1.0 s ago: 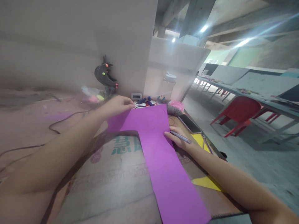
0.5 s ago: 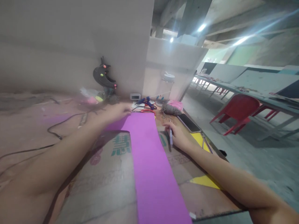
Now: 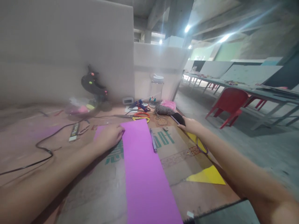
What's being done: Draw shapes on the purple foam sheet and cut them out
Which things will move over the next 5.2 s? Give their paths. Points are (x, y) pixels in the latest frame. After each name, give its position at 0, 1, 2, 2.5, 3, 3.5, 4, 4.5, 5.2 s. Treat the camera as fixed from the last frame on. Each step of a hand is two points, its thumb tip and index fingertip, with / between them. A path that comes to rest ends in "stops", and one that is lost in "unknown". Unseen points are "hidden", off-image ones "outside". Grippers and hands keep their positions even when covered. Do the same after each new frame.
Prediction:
lavender pen: (153, 141) (153, 141) (153, 141) (153, 141) (153, 141) (151, 139) (148, 137) stops
smartphone: (179, 119) (176, 134) (179, 136) (181, 131) (181, 125) (183, 128) stops
right hand: (178, 124)/(181, 118) (175, 140)/(176, 126) (179, 150)/(179, 128) (184, 140)/(183, 123) (182, 133)/(185, 119) (156, 147)/(148, 143) (153, 138)/(150, 137) (155, 135)/(150, 135) (154, 136)/(150, 135)

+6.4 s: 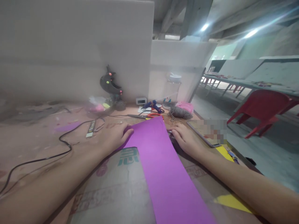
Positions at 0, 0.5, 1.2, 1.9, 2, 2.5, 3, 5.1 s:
large purple foam sheet: (161, 162) (163, 161) (163, 165) (163, 166) (163, 167) (163, 165) (164, 165) (131, 104)
red and yellow scissors: (150, 116) (150, 116) (150, 116) (150, 116) (150, 116) (150, 116) (150, 116) (163, 131)
left hand: (132, 130)/(130, 128) (132, 130)/(131, 129) (134, 132)/(131, 132) (134, 132)/(132, 131) (134, 132)/(132, 131) (131, 130)/(132, 128) (134, 132)/(134, 128) (124, 113)/(123, 110)
right hand: (172, 131)/(168, 135) (166, 140)/(170, 144) (166, 138)/(170, 144) (166, 138)/(171, 143) (166, 138)/(170, 143) (168, 136)/(171, 142) (167, 137)/(169, 142) (158, 123)/(158, 138)

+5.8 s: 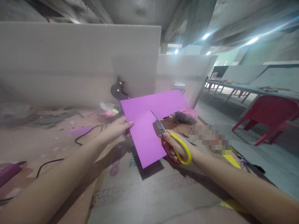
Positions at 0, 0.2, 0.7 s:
large purple foam sheet: (147, 115) (148, 122) (149, 132)
left hand: (137, 123)/(132, 128) (137, 129)/(130, 134) (139, 131)/(126, 141)
right hand: (163, 132)/(164, 141) (166, 128)/(165, 145) (163, 128)/(164, 148)

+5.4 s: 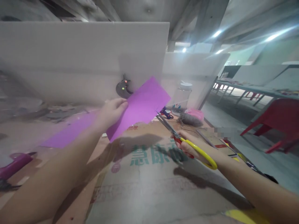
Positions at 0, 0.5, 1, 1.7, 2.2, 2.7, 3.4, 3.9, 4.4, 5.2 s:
purple foam strip: (138, 110) (142, 119) (146, 126) (143, 139) (117, 131) (109, 131) (95, 132) stops
small purple foam square: hidden hidden hidden hidden (159, 112) (159, 112) (160, 109) (163, 122) (172, 150) (154, 109)
red and yellow scissors: (183, 141) (180, 150) (179, 151) (180, 152) (180, 154) (170, 165) (162, 171) (187, 147) (188, 134) hidden
left hand: (127, 104)/(129, 105) (135, 110)/(136, 111) (142, 115)/(142, 119) (148, 124)/(150, 126) (129, 120)/(128, 123) (133, 120)/(133, 121) (163, 122)/(158, 113) unknown
right hand: (177, 143)/(173, 142) (171, 148)/(170, 151) (172, 148)/(175, 153) (173, 147)/(175, 156) (171, 143)/(173, 159) (168, 168)/(169, 164) (162, 177)/(163, 167) (176, 150)/(170, 137) (177, 135)/(179, 129) unknown

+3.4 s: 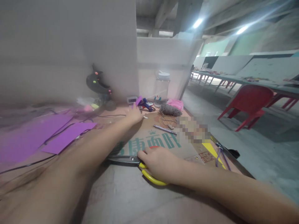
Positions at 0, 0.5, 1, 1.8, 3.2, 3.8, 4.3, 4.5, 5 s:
small purple foam square: (138, 101) (140, 115) (142, 143) (107, 101) (109, 102) stops
red and yellow scissors: (140, 164) (158, 138) (163, 124) hidden (149, 150) stops
right hand: (140, 170)/(142, 160) (148, 142)/(141, 131) (152, 127)/(156, 120) unknown

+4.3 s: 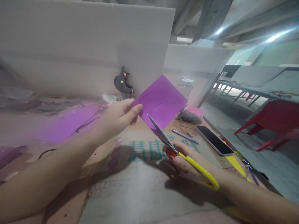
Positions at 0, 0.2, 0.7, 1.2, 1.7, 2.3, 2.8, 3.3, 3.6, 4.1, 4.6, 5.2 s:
small purple foam square: (159, 105) (159, 105) (159, 105) (158, 103) (158, 103) (157, 101) (156, 98) (156, 98) (156, 98) (152, 101) (162, 112) (161, 113)
left hand: (142, 106)/(134, 118) (142, 106)/(133, 118) (143, 106)/(133, 119) (143, 106)/(134, 119) (143, 106)/(134, 118) (142, 107)/(135, 118) (143, 107)/(135, 120) (143, 108)/(136, 120) (143, 108)/(136, 120) (141, 105)/(134, 116) (153, 120)/(144, 132) (151, 120)/(142, 132)
right hand: (172, 159)/(166, 156) (170, 158)/(168, 157) (171, 159)/(166, 157) (172, 158)/(165, 153) (172, 156)/(167, 155) (172, 155)/(167, 152) (173, 152)/(166, 149) (173, 151)/(166, 149) (173, 151)/(167, 149) (171, 155)/(163, 149) (180, 157)/(163, 138) (179, 158)/(159, 138)

